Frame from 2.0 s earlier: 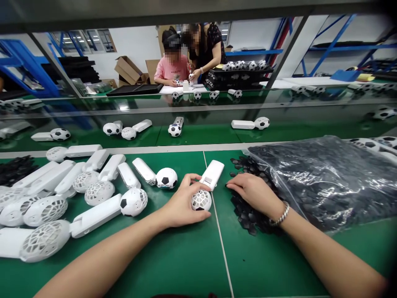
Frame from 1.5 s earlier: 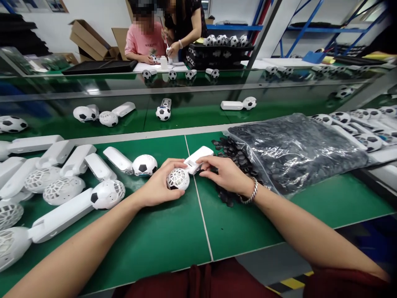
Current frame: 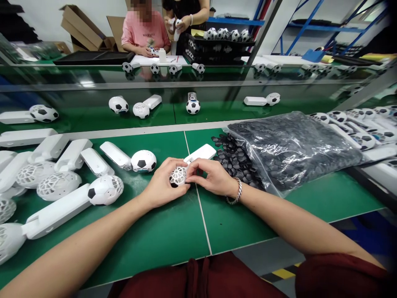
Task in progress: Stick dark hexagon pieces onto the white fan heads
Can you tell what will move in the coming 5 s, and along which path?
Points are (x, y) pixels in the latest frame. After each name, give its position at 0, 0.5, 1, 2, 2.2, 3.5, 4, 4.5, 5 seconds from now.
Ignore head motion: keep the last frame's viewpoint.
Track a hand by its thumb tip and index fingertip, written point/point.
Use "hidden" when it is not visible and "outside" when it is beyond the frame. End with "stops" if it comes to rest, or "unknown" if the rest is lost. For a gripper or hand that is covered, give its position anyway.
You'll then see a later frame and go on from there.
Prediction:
white soccer-ball handheld fan: (187, 168) (186, 168) (186, 169) (196, 127) (219, 97) hidden hidden hidden hidden
white soccer-ball handheld fan: (118, 104) (118, 104) (118, 104) (118, 104) (165, 97) (40, 160) (33, 155) outside outside
white soccer-ball handheld fan: (146, 106) (146, 106) (146, 106) (146, 106) (146, 106) hidden hidden hidden (194, 249)
left hand: (186, 184)/(189, 168) (185, 183)/(189, 168) (186, 185)/(190, 168) (196, 137)/(190, 114) (178, 107)/(174, 97) (42, 187)/(37, 157) (15, 161)/(8, 152) outside (189, 246)/(203, 191)
right hand: (187, 181)/(190, 178) (190, 180)/(189, 177) (191, 182)/(189, 182) (204, 141)/(201, 129) (219, 111)/(226, 103) unknown

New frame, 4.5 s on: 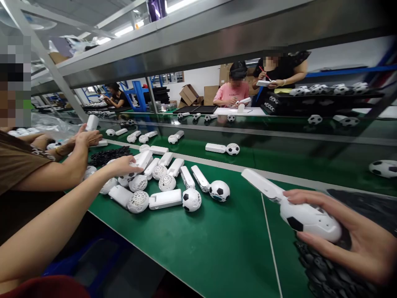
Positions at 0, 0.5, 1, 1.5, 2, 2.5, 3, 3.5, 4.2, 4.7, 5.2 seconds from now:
white soccer-ball handheld fan: hidden (306, 275) (286, 207) (236, 196) (224, 188) (210, 186) (210, 186) (216, 190) stops
white soccer-ball handheld fan: (176, 137) (176, 137) (176, 137) (176, 137) (176, 137) (176, 137) (204, 134) (292, 255) (307, 230) (291, 230) (291, 229)
white soccer-ball handheld fan: (213, 185) (213, 185) (209, 185) (195, 178) (197, 183) stops
left hand: (142, 168)/(135, 164) (271, 297)/(294, 247) (222, 207)/(229, 196) (203, 204)/(212, 200) (228, 216)/(242, 212) (229, 216)/(231, 212) (229, 212)/(231, 207) (261, 256)/(279, 221) (270, 237)/(275, 212) (260, 237)/(270, 213) (270, 233)/(266, 212)

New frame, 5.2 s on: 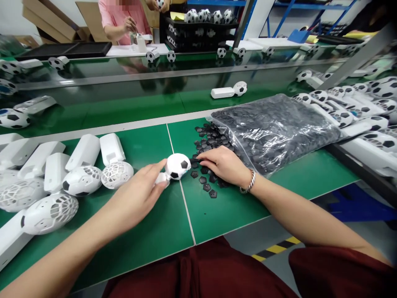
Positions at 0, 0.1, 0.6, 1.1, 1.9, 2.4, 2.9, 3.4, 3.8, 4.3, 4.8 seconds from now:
white soccer-ball handheld fan: (172, 170) (168, 164) (162, 177) (158, 188) (171, 201) (167, 186) (162, 180) (161, 177) (161, 183) (155, 177) (153, 174)
small dark hexagon piece: hidden hidden hidden hidden hidden (192, 165) (185, 189) (181, 186) hidden hidden hidden
left hand: (167, 179)/(167, 159) (166, 176)/(161, 154) (162, 186)/(160, 160) (173, 197)/(168, 165) (171, 206)/(181, 183) (159, 184)/(184, 172) (168, 192)/(177, 164) (180, 192)/(176, 165) (180, 195)/(176, 167) (173, 195)/(174, 166) (161, 194)/(174, 170)
right hand: (201, 162)/(196, 159) (201, 161)/(195, 158) (194, 164)/(194, 165) (179, 197)/(181, 195) (192, 175)/(192, 170) (196, 171)/(191, 170) (188, 191)/(188, 191) (181, 191)/(184, 178) (181, 181)/(180, 169) (186, 163)/(186, 163) (178, 184)/(179, 181)

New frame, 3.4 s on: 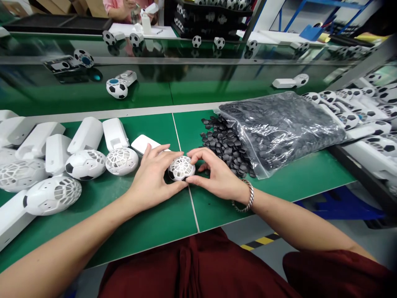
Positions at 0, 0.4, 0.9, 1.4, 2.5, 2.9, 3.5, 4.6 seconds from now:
white soccer-ball handheld fan: (174, 165) (173, 165) (170, 163) (168, 161) (171, 161) (172, 163) (170, 153) (169, 161)
left hand: (187, 182)/(183, 155) (187, 185)/(183, 157) (180, 184)/(182, 156) (168, 183)/(181, 160) (183, 184)/(183, 165) (172, 186)/(175, 162) (165, 174)/(170, 152) (171, 175)/(169, 155)
right hand: (188, 181)/(192, 168) (188, 171)/(188, 159) (192, 154)/(191, 154) (186, 174)/(186, 171) (192, 142)/(193, 141) (204, 138)/(203, 139) (189, 154)/(187, 155) (172, 171)/(169, 152)

